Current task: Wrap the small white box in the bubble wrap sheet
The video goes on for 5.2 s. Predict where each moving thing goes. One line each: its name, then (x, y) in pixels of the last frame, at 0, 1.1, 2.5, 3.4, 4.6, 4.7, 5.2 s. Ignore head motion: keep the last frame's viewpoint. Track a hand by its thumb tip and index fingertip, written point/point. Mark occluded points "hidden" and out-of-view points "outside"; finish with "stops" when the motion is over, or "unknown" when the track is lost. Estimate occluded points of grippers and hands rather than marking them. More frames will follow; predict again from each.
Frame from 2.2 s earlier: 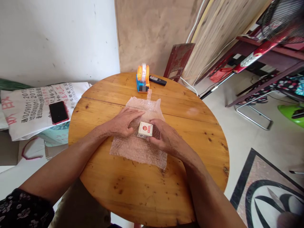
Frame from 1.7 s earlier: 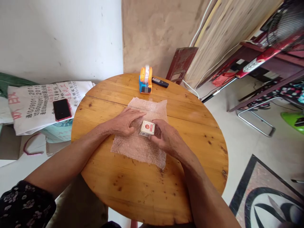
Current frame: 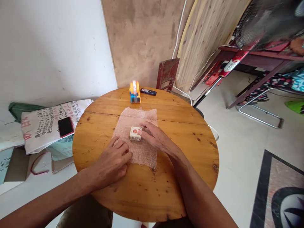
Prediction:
small white box with red logo: (136, 134) (139, 133) hidden (134, 135) (141, 139) stops
pink bubble wrap sheet: (136, 137) (140, 126) (140, 127) (138, 127) (143, 131) stops
left hand: (125, 164)/(128, 162) (137, 130)/(137, 126) (136, 129)/(137, 131) (129, 134)/(126, 135) (136, 138)/(139, 140) stops
right hand: (139, 133)/(138, 127) (148, 132)/(146, 127) (137, 145)/(133, 140) (136, 142)/(130, 137) (150, 136)/(153, 123) (151, 137)/(156, 124) (152, 139)/(153, 127)

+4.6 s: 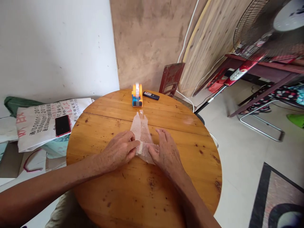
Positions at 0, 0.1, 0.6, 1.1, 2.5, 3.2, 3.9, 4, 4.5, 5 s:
left hand: (135, 146)/(137, 148) (135, 146)/(137, 148) (134, 146)/(138, 147) (135, 145)/(137, 147) (135, 146)/(140, 146) (140, 146)/(131, 145) (135, 147)/(134, 146) (135, 148)/(134, 147) (135, 148)/(134, 147) (135, 148)/(141, 145)
right hand: (150, 145)/(154, 130) (150, 146)/(157, 132) (151, 147)/(154, 134) (152, 144)/(153, 136) (140, 139)/(145, 131) (142, 150)/(144, 132) (153, 133)/(144, 133) (154, 131)/(147, 132) (144, 131)/(139, 132) (148, 128)/(146, 123)

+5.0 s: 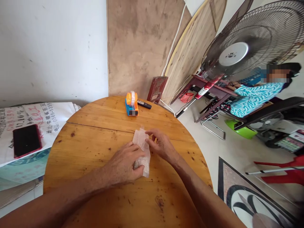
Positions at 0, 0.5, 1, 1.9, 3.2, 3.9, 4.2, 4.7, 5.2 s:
pink bubble wrap sheet: (142, 151) (142, 150) (141, 149) (140, 160) (141, 157) (142, 154) (140, 154) (141, 160) (142, 161)
left hand: (139, 165)/(145, 160) (140, 165)/(145, 159) (140, 164)/(144, 162) (136, 161)/(132, 151) (143, 152)/(142, 153) (146, 155)/(147, 147) (143, 151)/(145, 144) (145, 159)/(145, 151) (143, 155)/(143, 152)
right hand: (147, 139)/(145, 134) (142, 134)/(147, 134) (141, 132)/(147, 132) (146, 157)/(145, 160) (148, 149)/(144, 136) (145, 156)/(147, 133) (143, 152)/(147, 134) (150, 146)/(150, 134) (150, 149)/(151, 140)

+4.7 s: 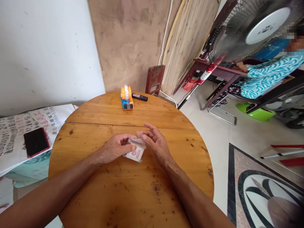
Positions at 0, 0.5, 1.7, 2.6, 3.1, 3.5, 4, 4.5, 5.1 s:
small white box with red logo: (136, 153) (136, 151) (133, 148) (131, 148) (132, 146) (132, 148) (131, 147) (135, 146) (131, 147)
left hand: (138, 147)/(139, 141) (137, 144)/(139, 142) (134, 141)/(136, 143) stops
right hand: (142, 135)/(144, 124) (142, 138)/(143, 129) (139, 144)/(133, 143) (139, 144)/(133, 146) (138, 145)/(133, 146) (137, 143)/(133, 143) (138, 144)/(132, 143) (149, 140)/(143, 138) (137, 148)/(134, 148)

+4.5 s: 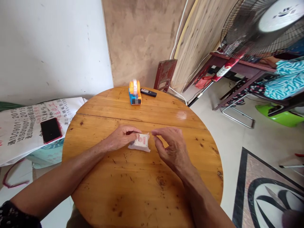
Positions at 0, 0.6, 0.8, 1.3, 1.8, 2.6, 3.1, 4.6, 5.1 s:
left hand: (140, 136)/(142, 135) (141, 136)/(144, 136) (140, 136)/(144, 135) (140, 136)/(142, 135) (142, 139)/(141, 137) (140, 136)/(140, 139) (141, 137)/(141, 140) (132, 134)/(138, 130) (133, 134)/(137, 127)
right hand: (156, 137)/(151, 135) (143, 144)/(140, 143) (144, 140)/(142, 141) (147, 134)/(144, 136) (146, 135)/(143, 132) (150, 138)/(146, 131) (143, 138)/(142, 138) (156, 134)/(154, 134) (141, 150)/(141, 142)

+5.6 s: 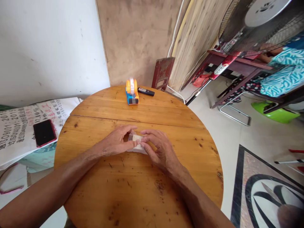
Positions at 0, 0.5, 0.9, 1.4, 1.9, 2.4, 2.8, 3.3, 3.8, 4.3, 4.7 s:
small white box with red logo: (138, 143) (143, 148) (143, 147) (141, 150) (140, 148) (138, 145) (140, 146) (138, 146) (141, 142) stops
pink bubble wrap sheet: (137, 144) (142, 144) (144, 140) (142, 136) (139, 139) (144, 134) (145, 133) (143, 133) (143, 131) (143, 134) (142, 142)
left hand: (136, 141)/(138, 128) (140, 152)/(142, 121) (142, 155)/(140, 119) (141, 138)/(139, 127) (136, 135)/(141, 122) (133, 128)/(135, 120) (139, 131)/(129, 130) (130, 125)/(126, 125) (125, 124)/(126, 120) (127, 142)/(137, 128) (133, 138)/(137, 124)
right hand: (143, 140)/(142, 142) (153, 129)/(153, 134) (152, 110)/(153, 114) (148, 104)/(149, 106) (141, 121)/(148, 123) (160, 122)/(163, 125) (158, 121)/(154, 121) (159, 119)/(158, 121) (161, 121)/(161, 118) (161, 122)/(160, 117) (158, 124)/(160, 116)

